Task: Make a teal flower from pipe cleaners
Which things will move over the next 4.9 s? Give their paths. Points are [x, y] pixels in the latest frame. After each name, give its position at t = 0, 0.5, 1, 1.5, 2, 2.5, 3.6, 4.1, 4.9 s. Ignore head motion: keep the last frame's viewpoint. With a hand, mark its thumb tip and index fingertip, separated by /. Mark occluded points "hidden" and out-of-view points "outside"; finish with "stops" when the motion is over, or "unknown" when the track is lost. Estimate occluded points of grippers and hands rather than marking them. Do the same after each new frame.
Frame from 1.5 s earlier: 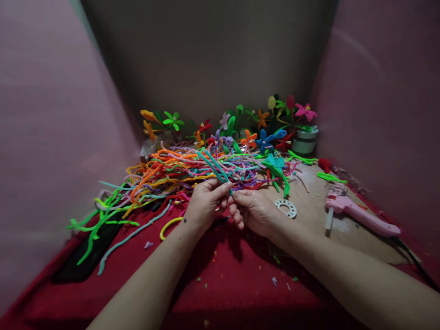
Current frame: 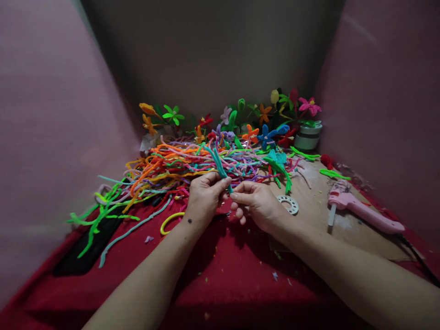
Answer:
teal pipe cleaner: [221, 171] [226, 176] [242, 174] [240, 172] [235, 180] [233, 183] [232, 191] [234, 185] [233, 185]
left hand: [235, 179]/[231, 183] [235, 180]/[226, 189] [247, 196]/[241, 202] [244, 194]/[238, 192] [238, 187]/[235, 189] [230, 189]/[233, 194] [234, 190]/[229, 195] [234, 191]/[229, 198] [229, 185]/[231, 188]
right hand: [230, 194]/[235, 195] [230, 195]/[231, 197] [238, 182]/[241, 185] [238, 182]/[240, 186] [234, 189]/[240, 194] [237, 196]/[242, 198] [238, 193]/[235, 200] [236, 194]/[236, 203] [234, 192]/[239, 199]

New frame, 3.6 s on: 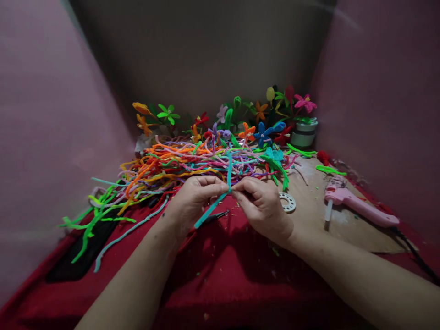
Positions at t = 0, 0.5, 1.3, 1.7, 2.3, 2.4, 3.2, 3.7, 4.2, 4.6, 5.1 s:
teal pipe cleaner: [228, 190] [230, 183] [229, 184] [231, 187] [226, 184] [226, 184] [221, 184] [229, 196] [231, 197] [231, 198] [228, 195]
left hand: [230, 189]/[225, 194] [230, 190]/[225, 197] [225, 183]/[227, 187] [228, 190]/[230, 192] [224, 183]/[223, 188] [225, 182]/[223, 189] [221, 182]/[216, 189] [228, 194]/[227, 199] [231, 195]/[227, 197] [232, 188]/[226, 190] [232, 187]/[227, 191]
right hand: [235, 192]/[231, 199] [232, 193]/[232, 201] [231, 191]/[236, 198] [233, 192]/[235, 199] [230, 189]/[231, 188] [230, 188]/[232, 187] [232, 185]/[231, 188] [227, 195]/[229, 205] [230, 197]/[233, 207] [228, 192]/[229, 203] [228, 198]/[228, 204]

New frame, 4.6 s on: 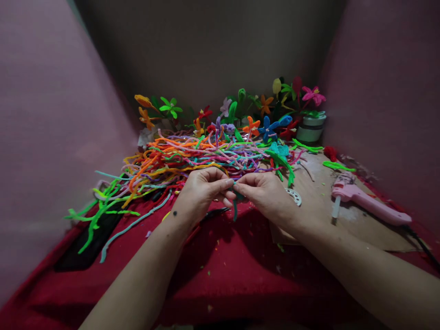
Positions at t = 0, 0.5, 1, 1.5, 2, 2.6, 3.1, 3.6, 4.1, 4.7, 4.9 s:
teal pipe cleaner: [236, 192] [233, 189] [236, 195] [239, 198] [237, 198] [237, 186] [247, 176] [252, 175] [253, 175] [253, 174] [250, 178]
left hand: [237, 182]/[230, 184] [236, 181]/[231, 185] [236, 181]/[231, 186] [237, 184]/[235, 190] [235, 185]/[230, 189] [233, 177]/[229, 176] [248, 189]/[239, 194] [243, 180]/[242, 188] [251, 194]/[244, 202] [246, 193]/[251, 187] [247, 193]/[258, 191]
right hand: [232, 186]/[233, 197] [232, 193]/[232, 198] [231, 192]/[231, 193] [232, 195]/[235, 199] [233, 196]/[236, 203] [232, 182]/[237, 182] [242, 172]/[251, 174] [249, 168]/[257, 172] [250, 168]/[257, 169] [249, 172]/[255, 168] [245, 176]/[253, 175]

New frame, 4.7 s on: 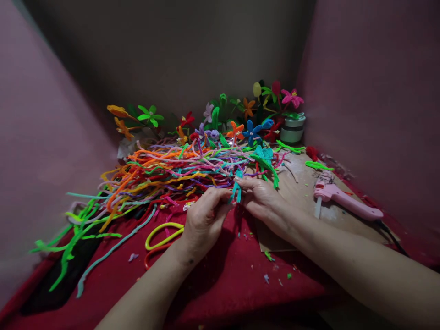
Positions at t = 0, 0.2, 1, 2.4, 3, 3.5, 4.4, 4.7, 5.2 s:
teal pipe cleaner: [237, 185] [234, 190] [227, 196] [229, 199] [224, 199] [224, 201] [225, 198] [224, 193] [225, 193]
left hand: [231, 206]/[235, 199] [231, 206]/[242, 204] [219, 199]/[225, 198] [221, 210]/[223, 201] [218, 209]/[220, 192] [220, 211]/[221, 194] [221, 209]/[227, 187] [222, 202]/[214, 186] [225, 200]/[220, 205]
right hand: [234, 182]/[239, 178] [230, 187]/[237, 186] [225, 197]/[225, 195] [227, 204]/[226, 208] [225, 206]/[225, 207] [227, 212]/[227, 210] [227, 210]/[226, 205] [221, 202]/[221, 198] [224, 202]/[221, 198]

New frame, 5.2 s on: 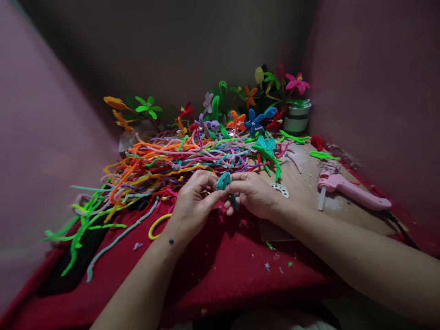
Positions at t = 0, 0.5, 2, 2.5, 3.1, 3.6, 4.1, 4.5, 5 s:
left hand: [225, 191]/[219, 195] [223, 191]/[222, 185] [227, 206]/[235, 207] [227, 211]/[224, 215] [228, 193]/[224, 198] [228, 194]/[223, 200] [227, 194]/[224, 199] [230, 193]/[228, 196] [228, 191]/[224, 195]
right hand: [224, 192]/[220, 188] [221, 186]/[222, 187] [220, 184]/[224, 189] [224, 180]/[229, 186] [225, 178]/[227, 180] [222, 180]/[226, 183] [228, 175]/[228, 177] [226, 177]/[227, 178] [225, 188]/[225, 181]

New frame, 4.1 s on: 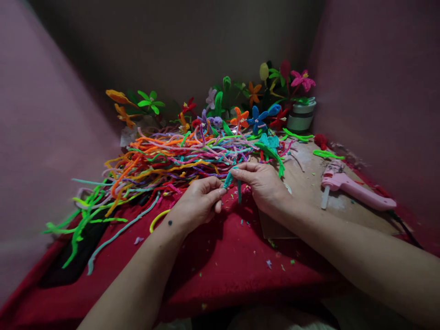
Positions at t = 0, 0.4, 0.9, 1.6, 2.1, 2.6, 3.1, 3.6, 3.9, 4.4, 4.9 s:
teal pipe cleaner: [230, 178] [230, 184] [231, 181] [235, 182] [222, 174] [222, 173] [222, 175] [225, 175] [228, 175] [231, 181] [231, 184]
left hand: [229, 190]/[226, 195] [233, 189]/[230, 192] [231, 187]/[226, 191] [228, 189]/[231, 192] [221, 181]/[220, 184] [222, 183]/[221, 186] [222, 184]/[220, 186] [228, 183]/[227, 182] [231, 182]/[229, 183] [226, 190]/[229, 191] [222, 189]/[228, 187]
right hand: [231, 171]/[232, 173] [229, 173]/[230, 175] [228, 184]/[228, 177] [234, 189]/[227, 184] [227, 189]/[231, 190] [227, 176]/[231, 177] [229, 180]/[230, 184] [225, 181]/[228, 186] [226, 176]/[228, 173] [228, 173]/[234, 181] [227, 175]/[234, 180]

